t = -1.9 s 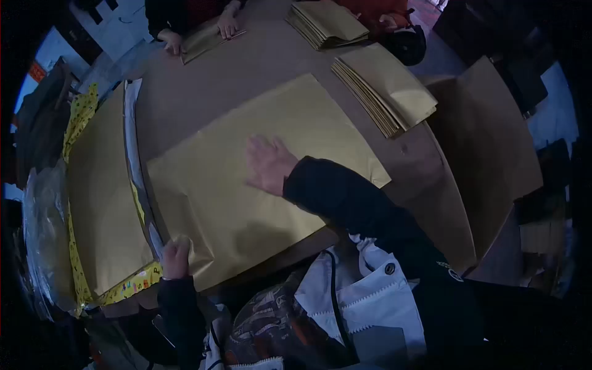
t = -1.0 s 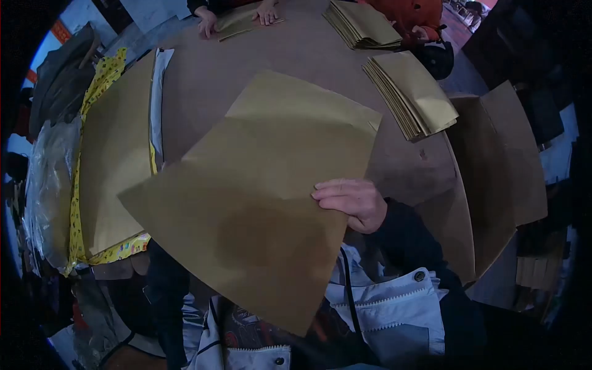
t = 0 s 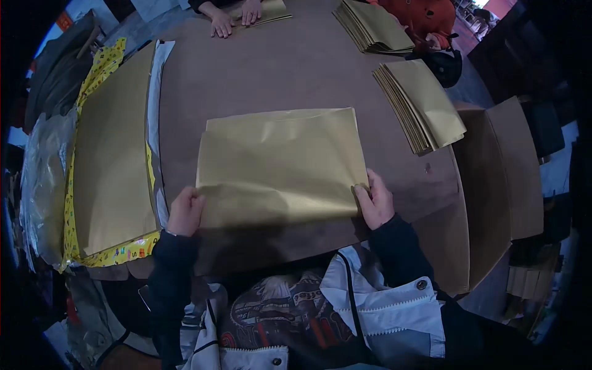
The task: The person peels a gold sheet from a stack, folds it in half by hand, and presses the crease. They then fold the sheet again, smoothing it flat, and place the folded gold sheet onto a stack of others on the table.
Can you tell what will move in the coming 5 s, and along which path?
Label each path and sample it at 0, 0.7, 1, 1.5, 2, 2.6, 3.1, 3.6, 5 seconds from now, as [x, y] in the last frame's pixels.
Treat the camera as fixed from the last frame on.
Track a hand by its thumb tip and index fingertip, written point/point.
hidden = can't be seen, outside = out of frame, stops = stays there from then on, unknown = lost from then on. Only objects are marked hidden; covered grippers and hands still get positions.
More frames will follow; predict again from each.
gold paper sheet: [280, 169] [281, 164] [285, 162] [285, 162] [282, 164] [280, 163] [280, 163] [280, 163] [268, 165]
left hand: [201, 199]/[199, 194] [243, 153]/[239, 127] [255, 141]/[253, 113] [254, 137]/[252, 114] [257, 141]/[257, 125] [258, 144]/[252, 122] [257, 139]/[252, 117] [257, 132]/[253, 115] [226, 169]/[219, 154]
right hand: [359, 187]/[363, 171] [363, 184]/[364, 172] [359, 183]/[362, 169] [361, 185]/[360, 178] [358, 184]/[357, 176] [361, 182]/[361, 173] [359, 182]/[359, 174] [359, 183]/[362, 172] [300, 153]/[300, 127]

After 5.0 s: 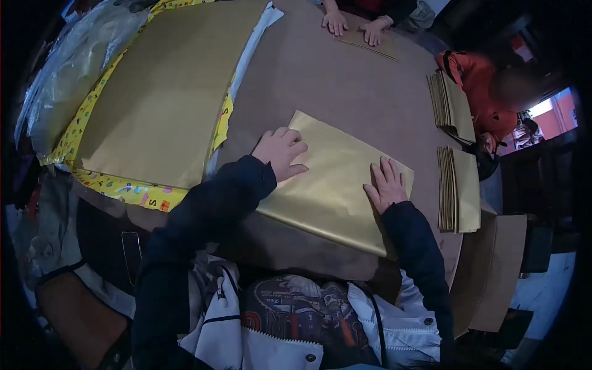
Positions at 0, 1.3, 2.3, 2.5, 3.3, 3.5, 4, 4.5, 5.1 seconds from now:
gold paper sheet: [333, 183] [334, 187] [348, 191] [348, 191] [348, 191] [348, 191] [348, 191] [348, 193] [338, 223]
left hand: [302, 169]/[301, 151] [287, 214]/[289, 186] [288, 212]/[295, 186] [350, 246]/[364, 224] [274, 217]/[284, 193] [273, 217]/[283, 192] [269, 223]/[278, 213] [287, 230]/[298, 221] [284, 213]/[296, 207]
right hand: [366, 188]/[374, 165] [326, 179]/[330, 153] [361, 266]/[384, 241] [358, 267]/[383, 240] [320, 259]/[342, 225] [274, 259]/[286, 219] [375, 278]/[396, 257] [331, 241]/[337, 222] [387, 271]/[387, 257]

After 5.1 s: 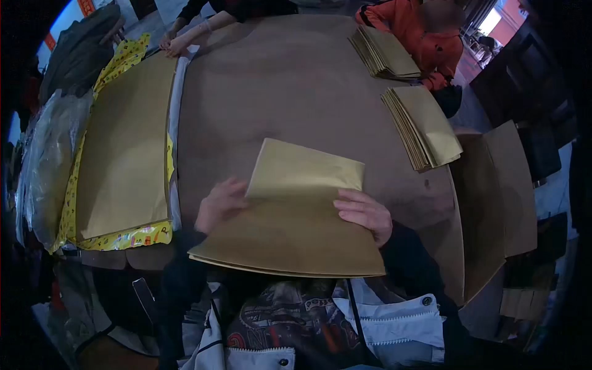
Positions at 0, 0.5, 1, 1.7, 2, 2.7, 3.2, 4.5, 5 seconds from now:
gold paper sheet: [298, 203] [290, 224] [288, 190] stops
left hand: [241, 212]/[247, 203] [236, 247]/[244, 243] [237, 215]/[228, 193] [240, 216]/[241, 205] [269, 201]/[269, 179] [284, 198]/[284, 170] [268, 162]/[264, 154] [268, 155]/[259, 154] [268, 154]/[260, 152]
right hand: [349, 229]/[340, 215] [351, 237]/[342, 228] [344, 209]/[347, 192] [342, 204]/[341, 198] [341, 204]/[341, 198] [305, 203]/[300, 179] [322, 165]/[321, 147] [331, 154]/[334, 148] [309, 179]/[305, 159]

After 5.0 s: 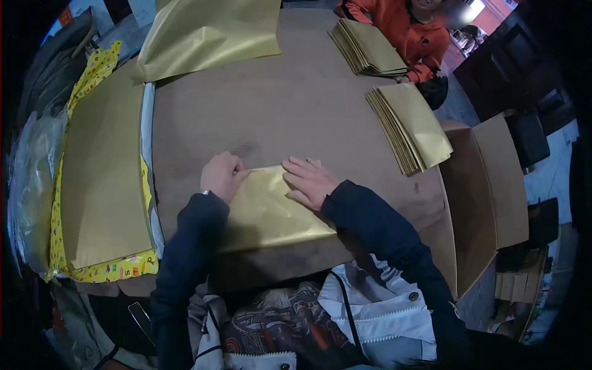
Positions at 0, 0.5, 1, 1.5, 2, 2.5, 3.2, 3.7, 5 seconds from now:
gold paper sheet: [273, 208] [265, 208] [261, 212] [265, 212] [262, 214] [269, 211] [269, 211] [269, 211] [400, 115]
left hand: [246, 172]/[238, 170] [241, 208]/[230, 176] [288, 234]/[279, 206] [302, 258]/[291, 225] [320, 268]/[317, 232] [239, 265]/[224, 237] [231, 238]/[221, 212] [245, 242]/[240, 220] [272, 244]/[267, 219]
right hand: [292, 195]/[287, 174] [291, 200]/[284, 172] [290, 199]/[283, 169] [290, 198]/[282, 170] [287, 201]/[279, 172] [284, 201]/[284, 170] [298, 226]/[294, 199] [331, 214]/[336, 190] [443, 141]/[466, 128]

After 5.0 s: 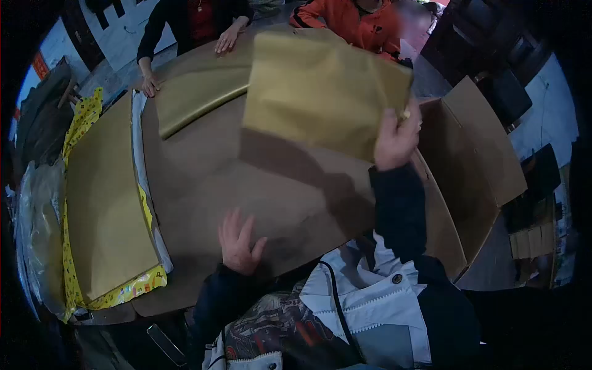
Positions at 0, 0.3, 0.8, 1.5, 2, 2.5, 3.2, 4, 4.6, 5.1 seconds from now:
gold paper sheet: [324, 97] [391, 87] [383, 103] [381, 98] [379, 107] [351, 121] stops
gold paper sheet: [106, 199] [106, 199] [106, 199] [106, 199] [106, 199] [106, 199] [113, 215] [114, 216] stops
left hand: [263, 242]/[253, 219] [262, 242]/[253, 222] [263, 240]/[254, 220] [263, 243]/[254, 222] [260, 239]/[250, 223] [136, 261]/[130, 258] [136, 259]/[134, 259] [137, 258]/[132, 257] [140, 257]/[136, 254] [138, 256]/[135, 252]
right hand: [387, 111]/[407, 93] [423, 104]/[434, 103] [411, 120]/[420, 112] [350, 103]/[359, 95] [408, 113]/[413, 114] [355, 85]/[358, 76] [151, 240]/[137, 237] [147, 245]/[136, 244] [142, 235]/[138, 231] [143, 235]/[138, 231]

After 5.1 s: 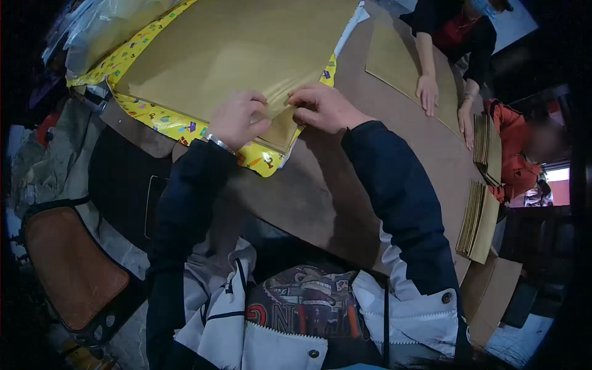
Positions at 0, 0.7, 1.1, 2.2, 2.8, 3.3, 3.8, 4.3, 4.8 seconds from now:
left hand: [266, 121]/[264, 114] [265, 120]/[260, 110] [265, 122]/[260, 113] [268, 124]/[262, 111] [265, 124]/[264, 113] [265, 123]/[265, 111] [264, 123]/[263, 109] [268, 137]/[267, 112] [272, 112]/[272, 105]
right hand: [299, 113]/[294, 103] [300, 120]/[294, 107] [299, 117]/[294, 106] [296, 109]/[297, 108] [303, 122]/[293, 105] [302, 126]/[292, 102] [294, 139]/[290, 96] [288, 122]/[291, 96] [307, 107]/[315, 83]

